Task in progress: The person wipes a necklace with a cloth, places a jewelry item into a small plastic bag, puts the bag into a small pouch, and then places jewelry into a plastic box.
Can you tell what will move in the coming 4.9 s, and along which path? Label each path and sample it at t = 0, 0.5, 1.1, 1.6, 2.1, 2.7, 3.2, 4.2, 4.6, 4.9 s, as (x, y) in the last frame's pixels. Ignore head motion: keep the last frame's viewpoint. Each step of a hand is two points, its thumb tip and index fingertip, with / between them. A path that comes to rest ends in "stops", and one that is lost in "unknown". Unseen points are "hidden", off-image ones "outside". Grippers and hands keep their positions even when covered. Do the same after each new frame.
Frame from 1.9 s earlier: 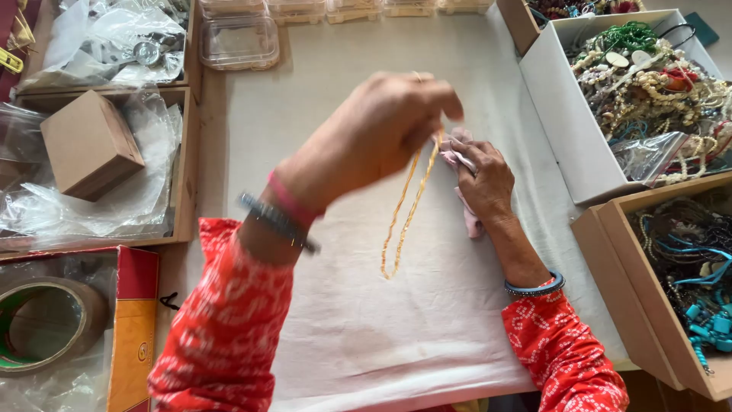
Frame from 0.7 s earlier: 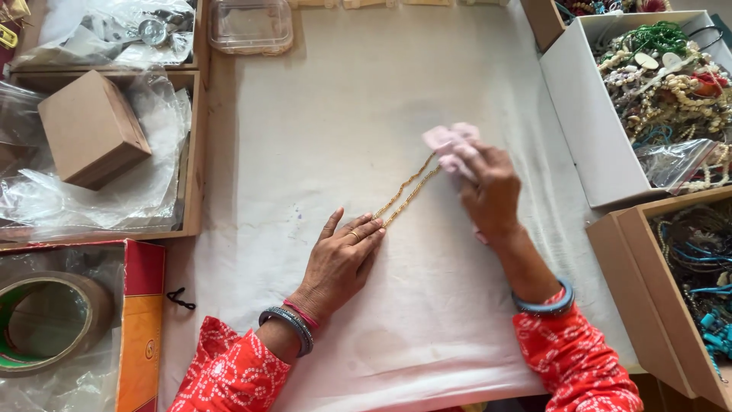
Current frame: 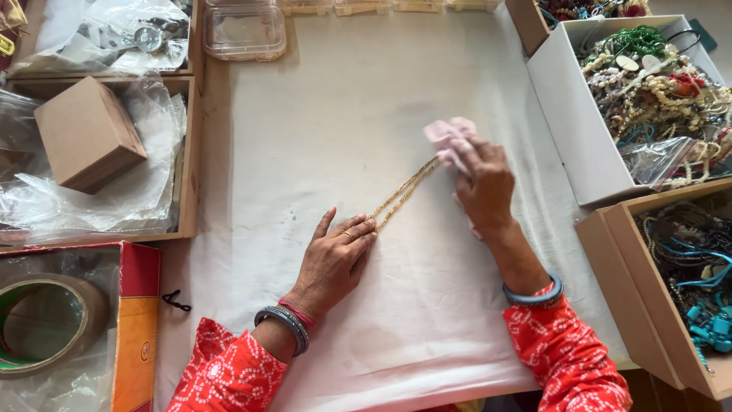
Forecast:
gold chain necklace: (406, 191) (405, 192) (408, 188) (413, 183) (402, 194) (448, 159) (483, 141) (412, 195) (431, 186) (416, 196)
pink cloth: (453, 143) (445, 133) (465, 134) (374, 213) (490, 145) (491, 142) (492, 145) (443, 162) (385, 206) (446, 164)
left hand: (368, 245)/(376, 237) (367, 244)/(372, 238) (365, 243)/(373, 233) (363, 244)/(364, 234) (364, 237)/(355, 237) (450, 173)/(443, 160) (501, 81)/(494, 80) (375, 234)/(376, 228) stops
right hand: (463, 165)/(453, 143) (445, 145)/(441, 128) (461, 143)/(469, 127) (394, 239)/(368, 223) (493, 149)/(491, 132) (495, 154)/(489, 136) (494, 156)/(489, 138) (453, 173)/(447, 159) (401, 224)/(382, 213) (449, 179)/(446, 162)

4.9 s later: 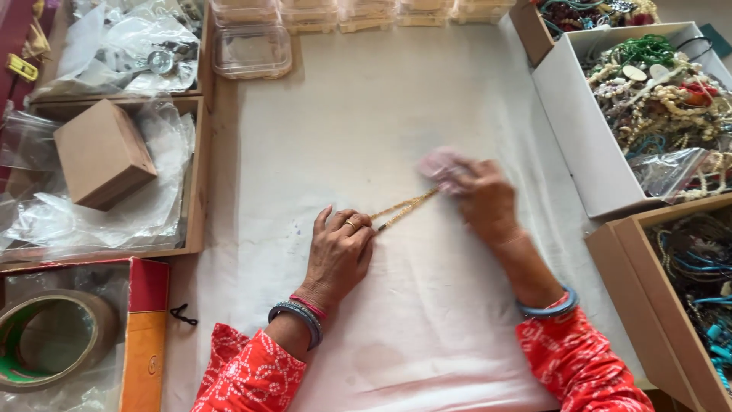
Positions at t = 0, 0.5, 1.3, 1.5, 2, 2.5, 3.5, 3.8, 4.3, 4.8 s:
gold chain necklace: (414, 203) (420, 198) (390, 203) (408, 190) (404, 191) (412, 186) (397, 188) (385, 194) (406, 189) (398, 197)
pink cloth: (445, 171) (487, 154) (420, 186) (466, 158) (471, 145) (374, 218) (444, 155) (409, 166) (487, 154) (512, 183)
left hand: (371, 238)/(372, 234) (381, 239)/(376, 223) (371, 221)/(370, 211) (360, 209)/(355, 207) (351, 213)/(347, 210) (349, 219)/(353, 210) (352, 218)/(350, 217) (353, 219)/(350, 217) (352, 218)/(351, 216) (340, 212)/(358, 187)
right hand: (448, 185)/(445, 168) (491, 164)/(486, 150) (426, 213)/(417, 195) (470, 175)/(463, 164) (490, 168)/(474, 148) (398, 240)/(368, 222) (460, 172)/(447, 150) (435, 197)/(408, 185) (481, 167)/(486, 153) (422, 199)/(418, 178)

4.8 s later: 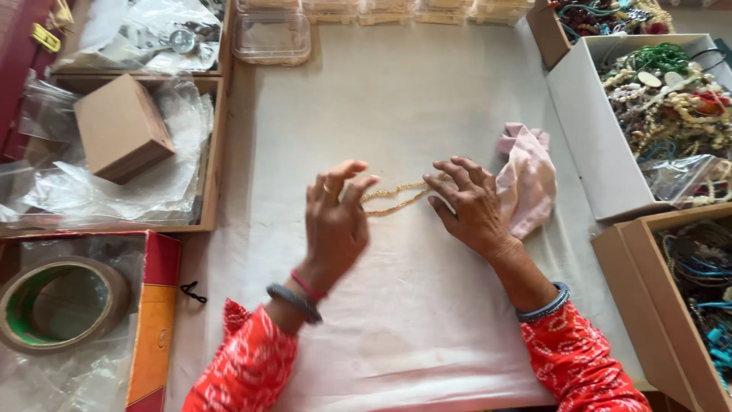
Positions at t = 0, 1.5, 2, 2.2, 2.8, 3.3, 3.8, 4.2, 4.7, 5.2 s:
gold chain necklace: (409, 195) (407, 199) (389, 201) (397, 195) (390, 198) (386, 206) (393, 209) (382, 199) (374, 194) (390, 211)
left hand: (354, 206)/(373, 182) (351, 187)/(356, 177) (360, 202)/(375, 179) (382, 216)/(386, 178) (343, 183)/(355, 192) (363, 198)/(379, 184) (383, 217)/(395, 220) (352, 194)/(365, 196) (364, 200)/(368, 172) (389, 220)/(390, 214)
right hand: (433, 197)/(430, 176) (415, 189)/(412, 179) (395, 211)/(395, 205) (399, 204)/(401, 198) (415, 189)/(416, 183) (397, 220)/(397, 214) (398, 211)/(399, 201) (402, 203)/(399, 186) (399, 210)/(395, 203) (401, 209)/(396, 196)

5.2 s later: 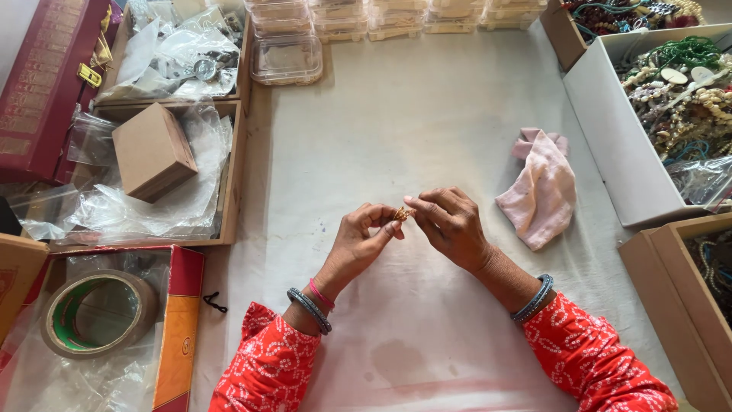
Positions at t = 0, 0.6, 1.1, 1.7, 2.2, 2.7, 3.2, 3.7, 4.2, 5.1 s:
gold chain necklace: (401, 214) (384, 196) (389, 203) (397, 210) (400, 216) (401, 215) (405, 214) (410, 212) (407, 214) (435, 182)
left hand: (401, 223)/(402, 218) (355, 192)/(361, 193) (384, 210)/(395, 202) (394, 218)/(402, 211) (398, 221)/(401, 216) (397, 226)/(396, 209) (393, 218)/(393, 200) (410, 226)/(397, 186) (395, 221)/(389, 199) (420, 196)/(422, 175)
right hand: (412, 212)/(406, 200) (422, 202)/(417, 199) (408, 218)/(404, 207) (409, 219)/(406, 182) (404, 222)/(395, 193) (405, 214)/(401, 194) (409, 215)/(406, 202) (417, 213)/(412, 213) (414, 211)/(409, 210) (442, 175)/(445, 166)

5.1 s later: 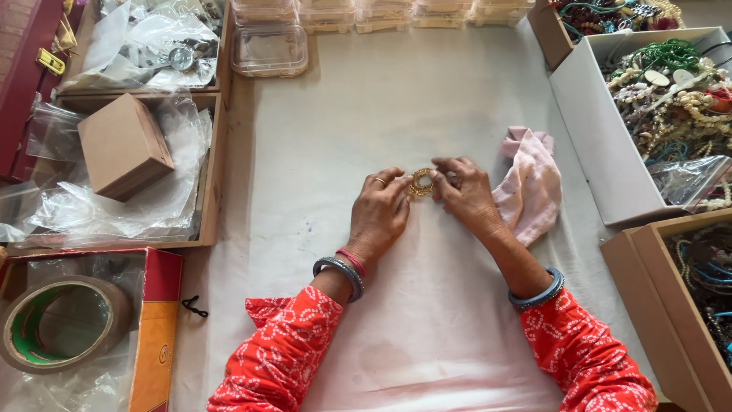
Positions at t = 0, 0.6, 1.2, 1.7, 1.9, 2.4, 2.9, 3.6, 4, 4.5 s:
left hand: (407, 198)/(409, 177) (416, 205)/(414, 180) (427, 211)/(421, 169) (408, 192)/(393, 152) (400, 195)/(387, 159) (396, 239)/(387, 203) (386, 290)/(375, 255) outside outside outside
right hand: (430, 176)/(432, 166) (433, 191)/(433, 167) (432, 183)/(430, 163) (446, 166)/(444, 159) (424, 193)/(428, 162) (444, 163)/(442, 157) (433, 170)/(435, 170) (438, 161)/(438, 160) (438, 160)/(439, 157) (440, 166)/(439, 161)

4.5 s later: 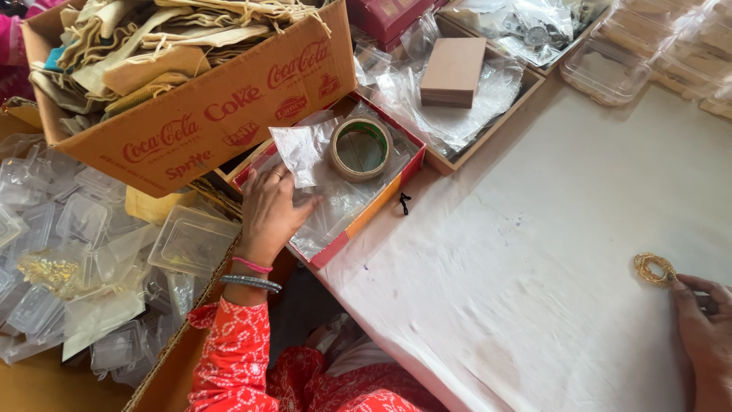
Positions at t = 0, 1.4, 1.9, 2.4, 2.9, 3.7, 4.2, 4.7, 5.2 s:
small clear plastic bag: (295, 156) (593, 264) (607, 262) (599, 258) (607, 267) (610, 270) (604, 267) (611, 270) (602, 272)
left hand: (322, 198)/(294, 176) (592, 255)/(602, 240) (597, 253)/(601, 243) (606, 234)/(607, 218) (605, 300)/(635, 245) (621, 300)/(648, 247) (616, 270)/(602, 267) (612, 278)/(636, 247) (606, 294)/(632, 252)
right hand: (679, 286)/(681, 282) (606, 279)/(608, 276) (628, 282)/(620, 277) (618, 281)/(609, 277) (608, 282)/(600, 283) (618, 283)/(602, 283) (606, 285)/(596, 287) (616, 289)/(614, 273) (599, 285)/(594, 275)

